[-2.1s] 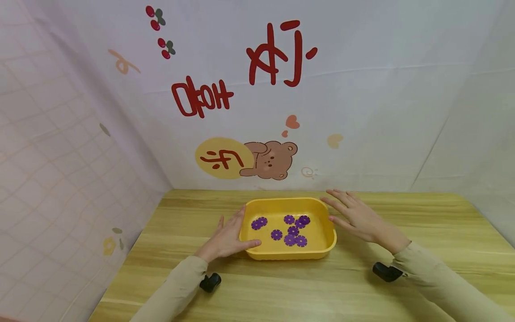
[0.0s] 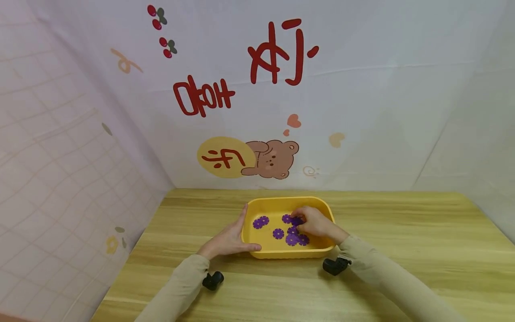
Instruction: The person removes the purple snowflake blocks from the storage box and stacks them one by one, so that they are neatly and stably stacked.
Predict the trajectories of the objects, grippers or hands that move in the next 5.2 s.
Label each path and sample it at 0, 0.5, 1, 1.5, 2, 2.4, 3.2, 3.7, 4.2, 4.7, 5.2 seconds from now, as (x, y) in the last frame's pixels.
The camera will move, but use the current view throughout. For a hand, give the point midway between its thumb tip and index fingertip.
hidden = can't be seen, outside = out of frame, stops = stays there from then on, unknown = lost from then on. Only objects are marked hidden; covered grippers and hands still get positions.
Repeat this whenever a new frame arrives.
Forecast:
purple snowflake block: (296, 221) (293, 222) (290, 224) (289, 225) (285, 225) (282, 226) (305, 218) (327, 213) (341, 212) (350, 212) (357, 215)
right hand: (295, 224) (293, 225) (291, 227) (288, 228) (284, 228) (280, 230) (304, 221) (327, 217) (341, 215) (350, 215) (358, 217)

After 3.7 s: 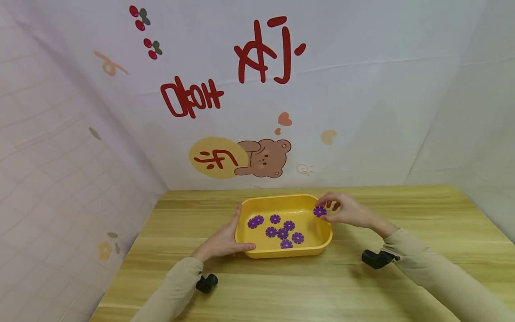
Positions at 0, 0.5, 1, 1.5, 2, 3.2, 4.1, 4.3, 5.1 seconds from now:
purple snowflake block: (319, 211) (333, 210) (342, 209) (350, 212) (356, 215) stops
right hand: (320, 215) (334, 213) (343, 212) (351, 214) (358, 218) (356, 206) (328, 189) (319, 188) (287, 199)

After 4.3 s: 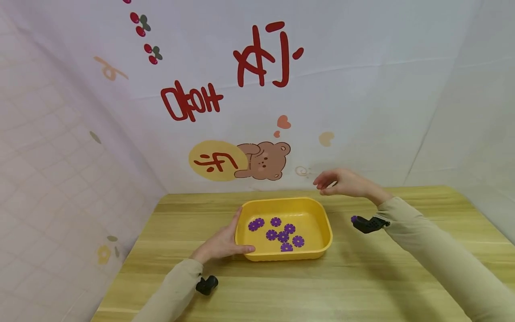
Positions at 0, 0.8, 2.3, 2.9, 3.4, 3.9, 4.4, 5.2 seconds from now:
purple snowflake block: (276, 222) (276, 222) (276, 222) (279, 227) (278, 228) (279, 228) (276, 225) (286, 210)
right hand: (318, 190) (287, 201) (278, 222) (279, 228) (279, 231) (278, 231) (275, 228) (286, 214)

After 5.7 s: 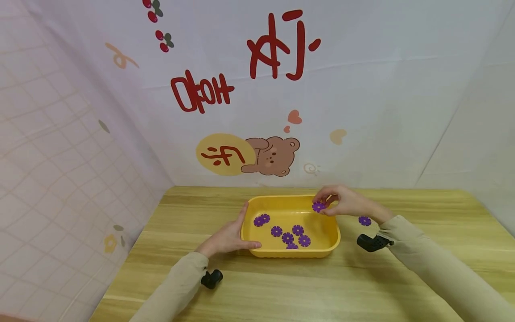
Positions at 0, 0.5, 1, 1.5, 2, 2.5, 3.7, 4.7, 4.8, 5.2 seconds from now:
purple snowflake block: (319, 207) (336, 211) (352, 214) (364, 217) stops
right hand: (318, 209) (335, 212) (352, 216) (365, 220) (368, 221) (367, 222) (366, 216) (329, 211) (325, 212) (310, 218)

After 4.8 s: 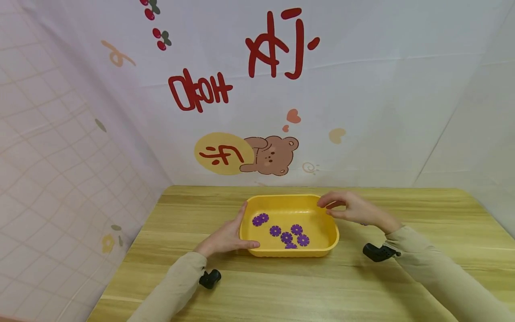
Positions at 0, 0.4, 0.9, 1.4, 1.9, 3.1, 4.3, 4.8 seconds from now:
purple snowflake block: (296, 229) (296, 229) (296, 229) (296, 228) (289, 232) (286, 233) (286, 236) (282, 235)
right hand: (324, 211) (309, 217) (295, 223) (293, 232) (290, 238) (285, 237) stops

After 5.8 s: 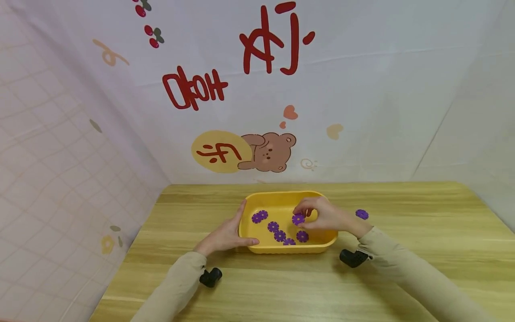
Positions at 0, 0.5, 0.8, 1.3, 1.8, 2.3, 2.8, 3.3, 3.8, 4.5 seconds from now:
purple snowflake block: (299, 219) (317, 215) (331, 210) (354, 210) (365, 211) stops
right hand: (297, 223) (317, 219) (331, 214) (355, 212) (364, 215) (363, 216) (362, 214) (362, 215) (360, 203) (333, 200)

